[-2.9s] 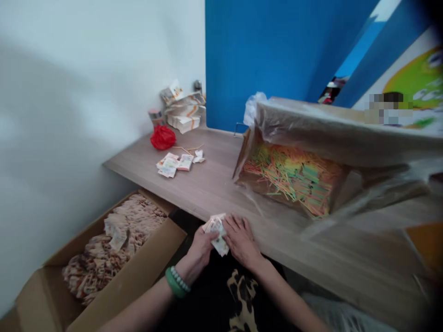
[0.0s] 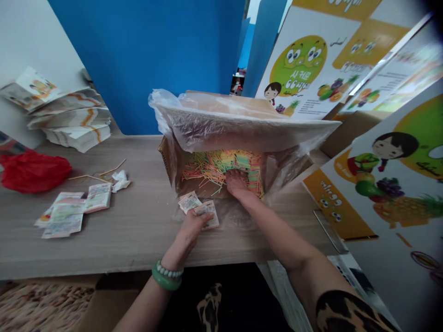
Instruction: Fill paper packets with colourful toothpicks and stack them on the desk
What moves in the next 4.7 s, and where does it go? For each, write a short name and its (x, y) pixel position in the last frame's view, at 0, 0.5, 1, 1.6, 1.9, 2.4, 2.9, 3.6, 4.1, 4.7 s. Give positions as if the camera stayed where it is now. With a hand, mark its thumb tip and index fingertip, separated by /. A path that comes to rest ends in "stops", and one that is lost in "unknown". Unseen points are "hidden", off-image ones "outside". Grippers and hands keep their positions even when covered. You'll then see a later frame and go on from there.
printed paper packet: (207, 215) (200, 219) (205, 222) (220, 205) (212, 216) (207, 225) (208, 227) (208, 230) (208, 229) (207, 216)
bunch of colourful toothpicks: hidden (236, 174) (232, 186) (226, 204) (227, 201) (221, 208) (231, 205) (221, 201) (219, 202) (211, 204)
left hand: (213, 215)/(211, 210) (207, 217)/(204, 210) (212, 220)/(209, 213) (224, 208)/(223, 205) (217, 211)/(213, 207) (212, 219)/(209, 217) unknown

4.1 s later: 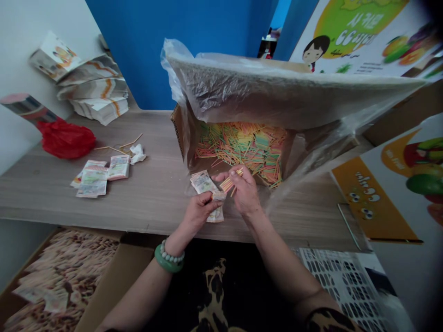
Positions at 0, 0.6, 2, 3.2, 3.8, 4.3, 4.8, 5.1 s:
printed paper packet: (216, 206) (217, 193) (152, 205) stops
printed paper packet: hidden hidden hidden (194, 189) (195, 193) (208, 190) (226, 184) (214, 185)
bunch of colourful toothpicks: (230, 181) (221, 182) hidden hidden hidden hidden hidden hidden
bunch of colourful toothpicks: hidden hidden hidden hidden (237, 141) (240, 170) (236, 181) (229, 187)
left hand: (223, 203)/(211, 208) (224, 192)/(223, 196) (196, 195)/(198, 193) (205, 185)/(203, 184) (205, 188)/(204, 187) (219, 190)/(218, 186) (236, 185)/(235, 182) (222, 180)/(219, 178)
right hand: (229, 172)/(230, 174) (216, 183)/(214, 184) (212, 188)/(215, 187) (228, 153)/(227, 150) (238, 147)/(235, 145) (234, 171)/(233, 176) (230, 187)/(226, 181) (231, 188)/(227, 186)

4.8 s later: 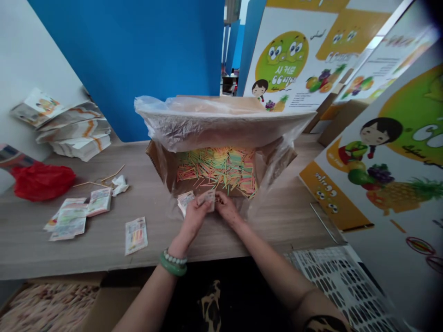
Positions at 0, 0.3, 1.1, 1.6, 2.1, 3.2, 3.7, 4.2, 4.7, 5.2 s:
printed paper packet: (207, 201) (195, 204) (201, 213) (201, 214) (201, 212) (203, 211) (211, 201) (200, 202) (182, 222) (169, 238)
bunch of colourful toothpicks: (218, 196) (212, 204) (225, 192) (220, 203) (225, 197) (210, 193) (215, 186) hidden hidden hidden
left hand: (215, 200)/(215, 198) (201, 199)/(200, 197) (206, 208)/(203, 215) (205, 207)/(201, 214) (204, 207)/(198, 217) (209, 210)/(206, 214) (214, 193)/(217, 195) (201, 193)/(204, 195) (188, 229)/(188, 218) (168, 231)/(171, 229)
right hand: (213, 203)/(209, 199) (214, 205)/(210, 203) (221, 186)/(222, 188) (215, 203)/(215, 206) (219, 194)/(219, 196) (206, 191)/(208, 194) (212, 183)/(208, 186) (215, 197)/(215, 194) (191, 223)/(194, 225) (175, 238)/(178, 241)

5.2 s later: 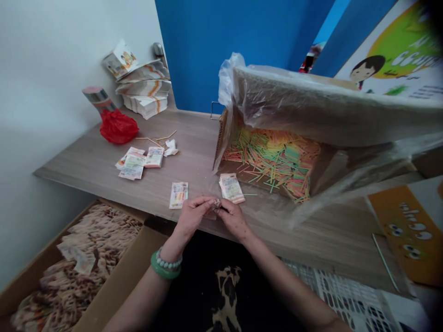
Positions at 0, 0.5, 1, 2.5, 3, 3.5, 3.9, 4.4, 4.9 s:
printed paper packet: (213, 208) (189, 191) stops
printed paper packet: hidden hidden (236, 185) (242, 196) (255, 200) (250, 192) (250, 201) (244, 202) (246, 200)
bunch of colourful toothpicks: hidden hidden hidden (282, 156) (258, 191) (263, 196) (260, 197) (257, 193) (276, 192)
left hand: (215, 202)/(216, 202) (191, 184)/(192, 187) (226, 190)/(223, 182) (246, 195)/(241, 192) (256, 201)/(255, 200) (254, 193)/(248, 187) (256, 199)/(252, 198) (249, 199)/(244, 200) (252, 202)/(239, 206)
right hand: (216, 210)/(217, 214) (235, 189)/(239, 186) (247, 188)/(245, 189) (275, 156)/(271, 157) (253, 196)/(250, 193) (256, 195)/(255, 197) (255, 197)/(251, 196) (258, 194)/(253, 189) (278, 183)/(277, 180)

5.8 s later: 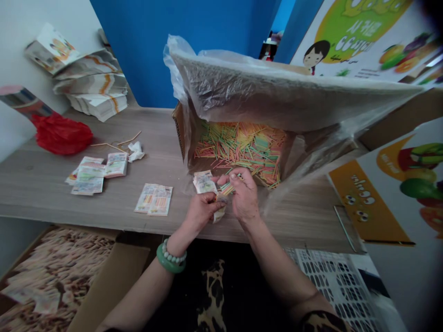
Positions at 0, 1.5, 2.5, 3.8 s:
printed paper packet: (220, 207) (202, 208) (155, 200) (155, 200)
printed paper packet: hidden hidden (208, 183) (211, 203)
left hand: (226, 203)/(215, 208) (200, 199)/(203, 198) (192, 191)/(191, 184) (210, 199)/(208, 195)
right hand: (232, 174)/(232, 176) (205, 206)/(211, 214) (221, 182)/(217, 184) (245, 173)/(243, 170)

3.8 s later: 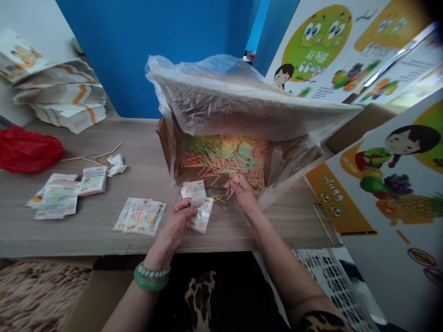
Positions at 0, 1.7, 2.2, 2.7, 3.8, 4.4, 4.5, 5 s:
printed paper packet: (201, 214) (212, 239) (218, 217) (211, 220) (208, 219) (207, 217) (206, 217) (204, 213)
bunch of colourful toothpicks: (233, 184) (232, 188) (217, 198) (225, 199) (230, 197) (214, 202) (215, 202) hidden
left hand: (200, 210)/(197, 206) (214, 232)/(213, 235) (215, 216)/(220, 219) (213, 217)/(212, 216) (213, 214)/(205, 219) (213, 215)/(201, 221) (212, 214)/(201, 221) (210, 208)/(211, 213)
right hand: (233, 181)/(230, 178) (229, 189)/(234, 190) (215, 202)/(216, 203) (223, 197)/(221, 198) (231, 185)/(228, 185) (216, 187)/(213, 188) (217, 188)/(214, 189) (203, 200)/(197, 202)

